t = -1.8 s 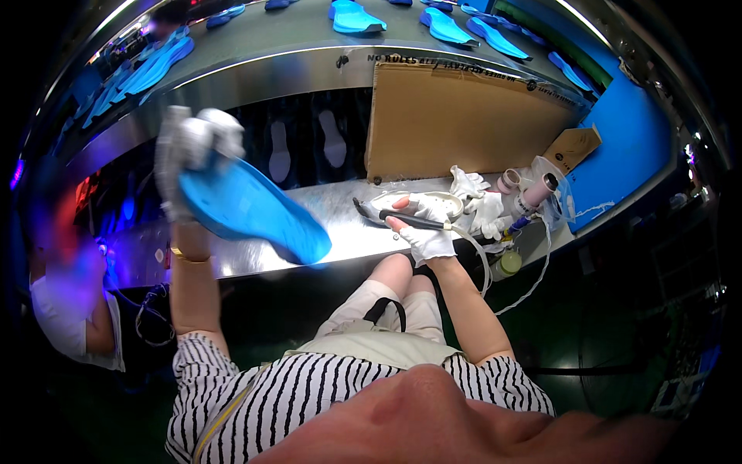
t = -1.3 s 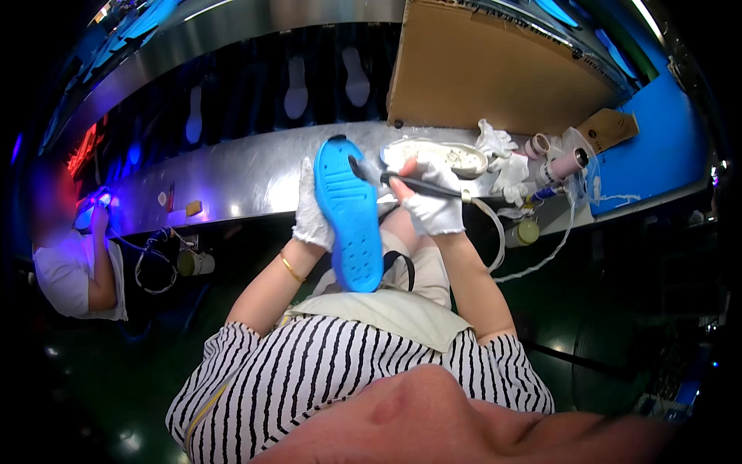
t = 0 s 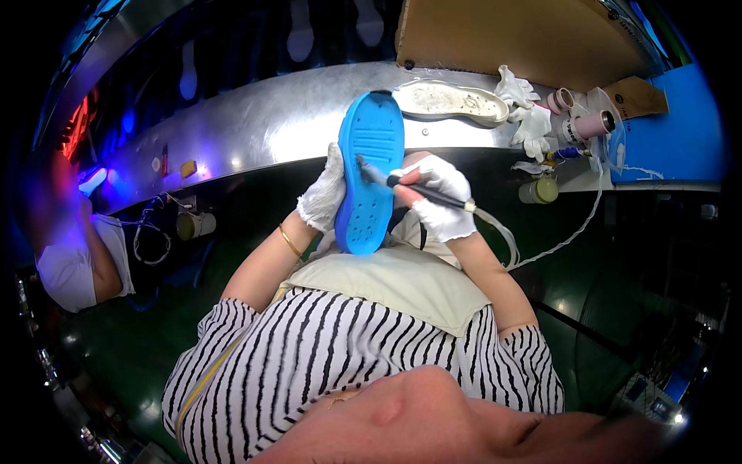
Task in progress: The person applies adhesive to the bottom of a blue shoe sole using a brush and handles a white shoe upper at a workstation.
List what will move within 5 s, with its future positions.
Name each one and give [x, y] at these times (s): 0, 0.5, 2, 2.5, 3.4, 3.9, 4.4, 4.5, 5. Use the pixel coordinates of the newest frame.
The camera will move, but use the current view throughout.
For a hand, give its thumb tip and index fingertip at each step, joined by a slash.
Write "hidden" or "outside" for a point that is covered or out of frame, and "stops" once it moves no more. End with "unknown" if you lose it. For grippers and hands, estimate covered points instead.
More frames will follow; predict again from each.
black-handled glue brush with hose: [414, 188] [406, 166] [411, 140] [436, 115] [402, 163] [433, 132] [401, 156] [395, 165] [407, 145]
blue shoe sole: [370, 174] [322, 104] [362, 94] [298, 88] [357, 122] [362, 104] [354, 69] stops
left hand: [322, 138]/[375, 142] [257, 106]/[342, 66] [371, 35]/[387, 54] [265, 46]/[324, 51] [313, 86]/[370, 81] [290, 96]/[369, 79] [296, 76]/[361, 55] [293, 75]/[359, 51] [294, 53]/[358, 45]
right hand: [398, 193]/[406, 185] [384, 179]/[390, 167] [401, 150]/[400, 140] [421, 122]/[432, 108] [384, 160]/[388, 144] [415, 136]/[420, 127] [382, 162]/[388, 152] [379, 167]/[383, 155] [393, 155]/[394, 145]

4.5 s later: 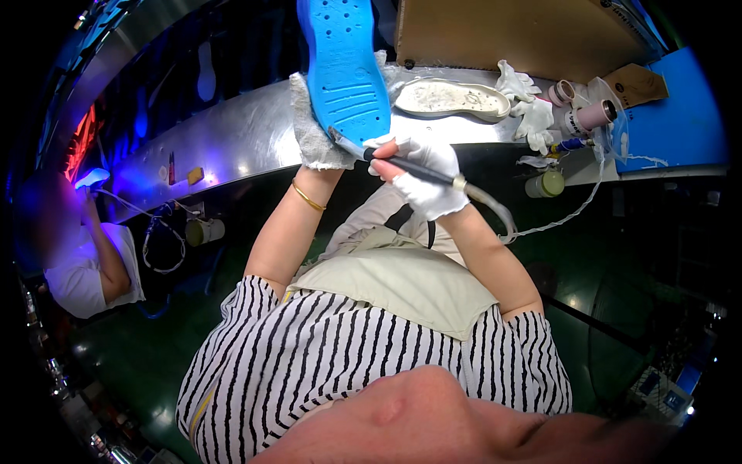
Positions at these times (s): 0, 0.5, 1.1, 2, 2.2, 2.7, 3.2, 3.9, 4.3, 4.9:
black-handled glue brush with hose: [397, 161] [408, 141] [396, 143] [414, 126] [393, 163] [408, 123] [454, 57] [491, 115] [518, 188] [472, 234]
blue shoe sole: [345, 64] [350, 64] [378, 66] [386, 76] [366, 71] [367, 82] [385, 89] outside outside hidden
left hand: [291, 78]/[355, 51] [292, 57]/[353, 45] [328, 43]/[363, 58] [341, 50]/[386, 68] [322, 58]/[378, 61] [326, 75]/[370, 70] [344, 76]/[395, 75] outside unknown
right hand: [381, 164]/[384, 152] [394, 151]/[394, 142] [388, 151]/[388, 143] [398, 139]/[398, 128] [373, 170]/[375, 154] [391, 123]/[394, 112] [432, 55]/[436, 51] [469, 109]/[470, 99] [496, 263]/[532, 186] [453, 343]/[461, 222]

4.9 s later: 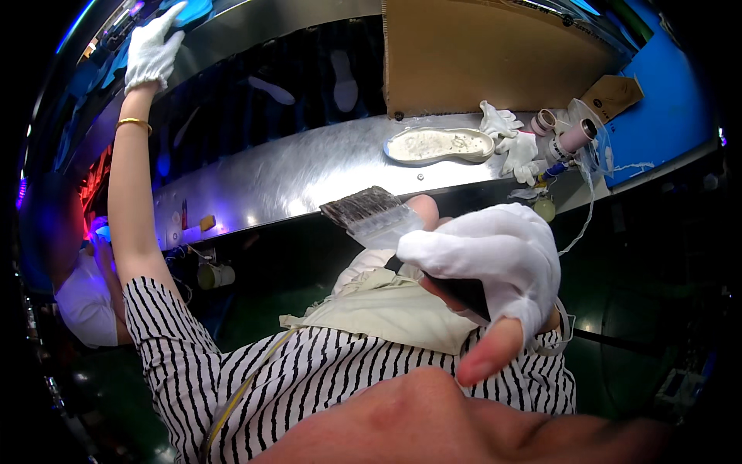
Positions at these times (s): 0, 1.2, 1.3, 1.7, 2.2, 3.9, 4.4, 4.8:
black-handled glue brush with hose: [429, 258] [418, 172] [416, 165] [405, 181] [383, 232] [393, 198] [394, 201] [401, 181]
blue shoe sole: [189, 12] [365, 214] [377, 208] [379, 206] [361, 212] [334, 130] [355, 143] [350, 146]
left hand: [178, 27]/[182, 12] [306, 166]/[363, 154] [316, 169]/[364, 149] [324, 170]/[369, 155] [311, 163]/[364, 161] [255, 129]/[339, 86] [331, 98]/[364, 110] [343, 97]/[363, 115]
right hand: [427, 349]/[413, 248] [398, 177]/[412, 165] [397, 167]/[409, 156] [384, 188]/[394, 170] [373, 231]/[379, 218] [387, 208]/[385, 198] [388, 218]/[383, 208] [393, 193]/[389, 189]

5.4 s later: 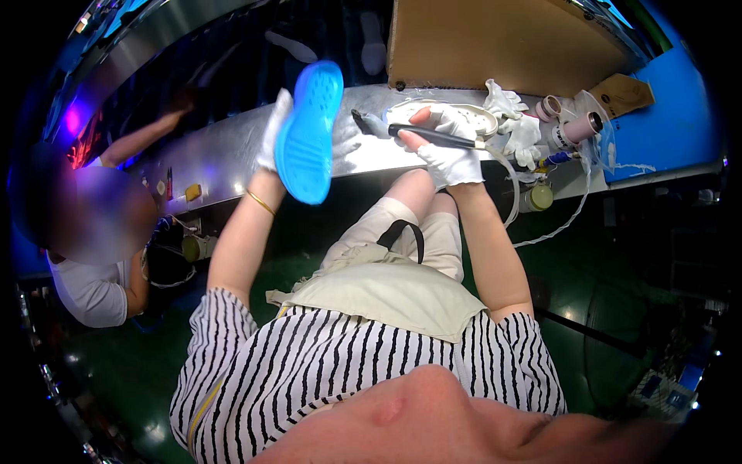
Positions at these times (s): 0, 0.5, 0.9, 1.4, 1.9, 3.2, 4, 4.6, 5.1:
black-handled glue brush with hose: [417, 132] [405, 158] [388, 171] [414, 144] [380, 181] [383, 161] [393, 162] [390, 153] [424, 118]
blue shoe sole: [310, 132] [368, 160] [351, 139] [358, 111] [341, 81] [383, 105] [365, 94] [360, 111] [360, 108]
left hand: [285, 91]/[340, 98] [328, 122]/[376, 120] [303, 110]/[351, 103] [293, 121]/[356, 100] [283, 103]/[343, 80] [349, 77]/[370, 100] [319, 87]/[371, 89] [318, 114]/[359, 106] [315, 100]/[365, 98]
right hand: [400, 137]/[410, 125] [382, 162]/[390, 143] [373, 174]/[378, 160] [396, 151]/[403, 140] [366, 187]/[368, 177] [377, 175]/[372, 166] [378, 170]/[380, 162] [368, 161]/[372, 147] [407, 123]/[411, 115]

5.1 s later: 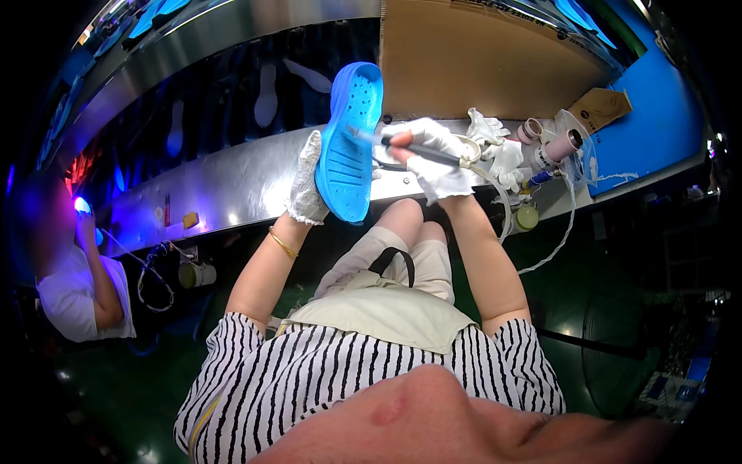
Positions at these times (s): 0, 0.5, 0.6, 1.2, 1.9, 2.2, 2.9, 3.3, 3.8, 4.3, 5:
black-handled glue brush with hose: [408, 147] [444, 147] [444, 153] [424, 164] [427, 161] [411, 158] [402, 161] [416, 154] [423, 156] [415, 176] [387, 188]
blue shoe sole: [350, 142] outside outside outside outside outside outside hidden hidden hidden hidden
blue shoe sole: hidden hidden hidden outside outside outside outside outside [206, 112] [339, 217] [363, 202]
blue shoe sole: hidden hidden hidden outside [155, 7] [155, 8] [155, 8] hidden hidden hidden hidden
left hand: [309, 132]/[355, 131] outside outside outside [165, 8]/[160, 4] outside outside [181, 9]/[180, 0] [119, 61]/[162, 58] [300, 162]/[358, 160] [313, 159]/[359, 152]
right hand: [393, 152]/[396, 145] [429, 151]/[438, 145] [427, 156]/[435, 150] [410, 170]/[415, 162] [414, 169]/[422, 160] [398, 169]/[404, 158] [389, 167]/[392, 158] [401, 164]/[406, 152] [409, 161]/[417, 149] [399, 179]/[412, 170] [370, 185]/[379, 174]

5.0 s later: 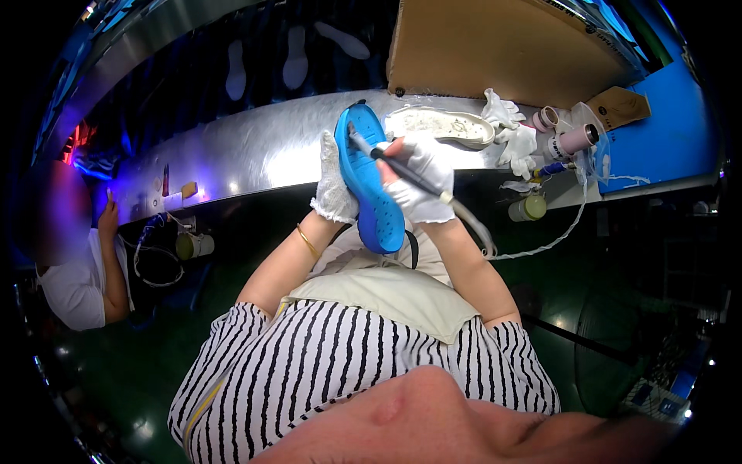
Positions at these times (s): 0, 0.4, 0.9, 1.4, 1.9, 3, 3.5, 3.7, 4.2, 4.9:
black-handled glue brush with hose: [398, 166] [386, 204] [408, 187] [389, 183] [394, 173] [414, 147] [420, 134] [398, 162] [385, 178] [391, 174]
blue shoe sole: [370, 177] [353, 185] [357, 148] [306, 100] [343, 100] [330, 88] [356, 163] [364, 161] [349, 136] [339, 102]
left hand: [318, 130]/[368, 125] [306, 133]/[371, 134] [315, 135]/[378, 133] [251, 124]/[335, 76] [285, 113]/[359, 82] [300, 60]/[334, 64] [331, 132]/[375, 128] [328, 130]/[371, 128] [308, 110]/[356, 104] [287, 111]/[349, 90]
right hand: [379, 162]/[390, 151] [371, 208]/[380, 195] [393, 194]/[398, 185] [376, 186]/[379, 176] [389, 187]/[386, 177] [402, 157]/[402, 150] [398, 132]/[414, 123] [376, 162]/[385, 145] [370, 176]/[375, 164] [374, 178]/[380, 169]

